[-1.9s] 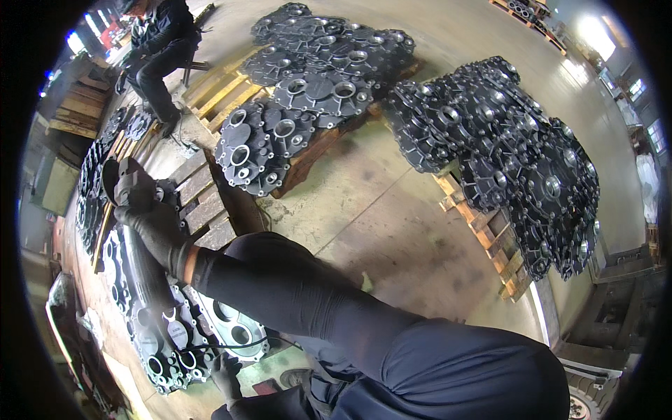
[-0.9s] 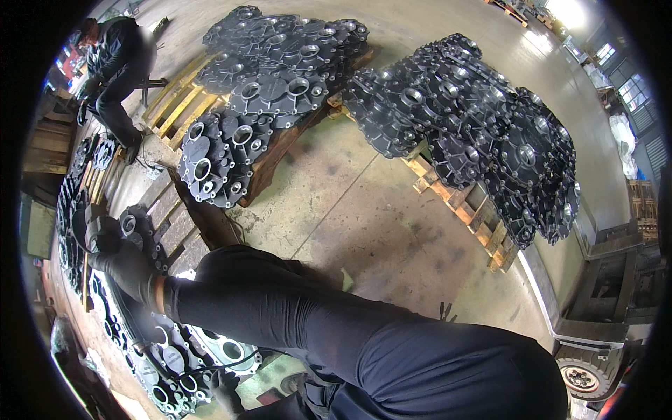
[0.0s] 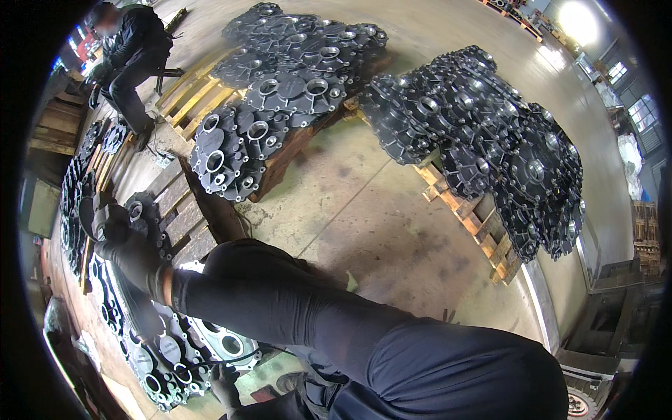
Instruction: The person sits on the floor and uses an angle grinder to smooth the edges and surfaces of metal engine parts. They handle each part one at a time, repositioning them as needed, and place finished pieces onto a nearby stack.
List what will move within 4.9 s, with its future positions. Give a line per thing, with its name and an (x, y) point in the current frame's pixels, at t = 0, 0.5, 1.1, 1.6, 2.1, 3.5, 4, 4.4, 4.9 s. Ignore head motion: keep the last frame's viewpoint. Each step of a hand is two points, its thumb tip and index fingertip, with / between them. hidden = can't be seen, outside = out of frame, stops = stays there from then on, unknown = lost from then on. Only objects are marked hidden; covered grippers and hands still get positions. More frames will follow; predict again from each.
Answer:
corded angle grinder: (122, 265) (136, 269) (158, 228) (168, 247) (196, 291) (222, 290) (218, 283) (224, 275) (225, 274)
left hand: (220, 363)/(223, 361) (232, 358)/(236, 357) (266, 345)/(267, 347) (285, 335)/(285, 338) (299, 339)/(294, 339) (264, 313)/(244, 310) (273, 310)/(237, 301) (274, 304)/(247, 292) (257, 307)/(242, 288)
right hand: (99, 246)/(105, 236) (112, 241)/(116, 239) (116, 196)/(123, 208) (121, 230)/(127, 238) (137, 275)/(147, 270) (197, 281)/(208, 274) (193, 281)/(203, 269) (200, 268)/(210, 262) (204, 266)/(213, 259)

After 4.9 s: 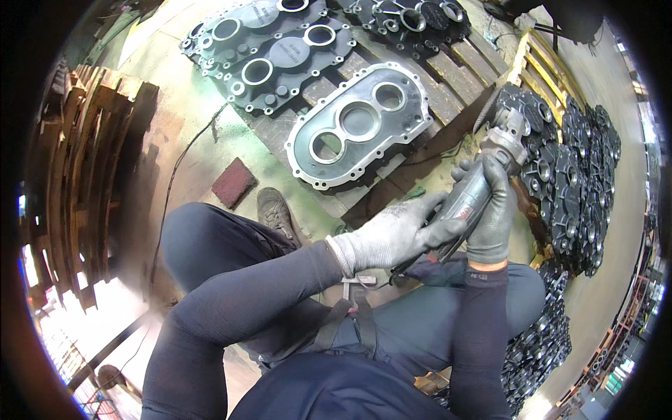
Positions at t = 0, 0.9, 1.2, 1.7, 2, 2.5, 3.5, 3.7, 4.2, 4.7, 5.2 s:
corded angle grinder: (477, 185) (465, 181) (474, 191) (475, 196) (479, 195) (469, 184) (468, 189) (468, 189) (464, 185) (459, 169) (433, 169)
oval metal gear cover with three bores: (358, 124) (358, 124) (357, 122) (355, 124) (357, 113) (359, 107) (351, 152) (348, 134) (348, 129) (342, 131) (342, 131)
left hand: (460, 244)/(442, 190) (438, 220)/(433, 200) (384, 160)/(374, 135) (379, 150)/(370, 128) (371, 136)/(364, 127) (346, 116)/(352, 111) (357, 182)/(381, 156) (353, 160)/(372, 139) (356, 155)/(371, 133) (458, 234)/(439, 184) (444, 226)/(415, 198)
right hand: (491, 161)/(478, 157) (480, 154)/(466, 155) (496, 157)/(483, 158) (497, 160)/(483, 162) (498, 163)/(484, 163) (485, 156)/(471, 157) (483, 160)/(472, 160) (480, 165)/(471, 166) (478, 158)/(469, 157) (474, 147)/(461, 148) (445, 145)/(429, 149)

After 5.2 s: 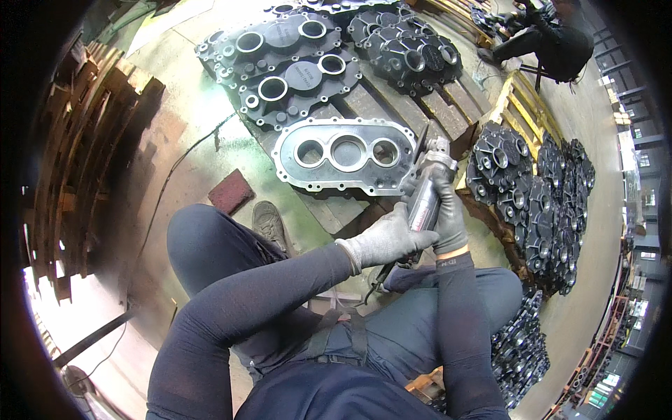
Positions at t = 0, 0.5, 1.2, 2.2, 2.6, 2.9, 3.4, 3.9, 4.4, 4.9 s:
corded angle grinder: (426, 192) (433, 198) (452, 179) (413, 139) (396, 135) (383, 135) (354, 146) (345, 159) (328, 175) (338, 172)
left hand: (436, 239)/(409, 217) (292, 165)/(279, 168) (325, 141)/(304, 138) (303, 66)/(284, 72) (296, 64)/(282, 71) (298, 61)/(286, 69) (272, 56)/(262, 70) (261, 59)/(258, 67) (255, 60)/(250, 66) (238, 53)/(236, 66)
right hand: (439, 172)/(423, 176) (435, 177)/(432, 181) (442, 156)/(443, 163) (390, 122)/(397, 129) (370, 123)/(379, 126) (357, 128)/(366, 131) (321, 136)/(330, 136) (300, 145)/(311, 141) (287, 172)/(301, 163) (300, 172)/(317, 151)

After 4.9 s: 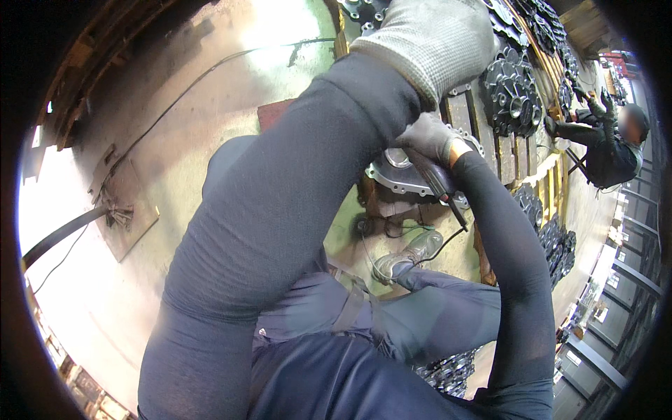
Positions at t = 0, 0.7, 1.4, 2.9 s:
corded angle grinder: (424, 166) (384, 195) (406, 217) (491, 218)
left hand: (491, 35)/(458, 31) (498, 53)/(475, 44) (524, 101)/(501, 84) (525, 155)/(517, 130)
right hand: (393, 147)/(409, 131) (384, 214)/(394, 193) (411, 237)/(421, 206) (489, 200)/(487, 200)

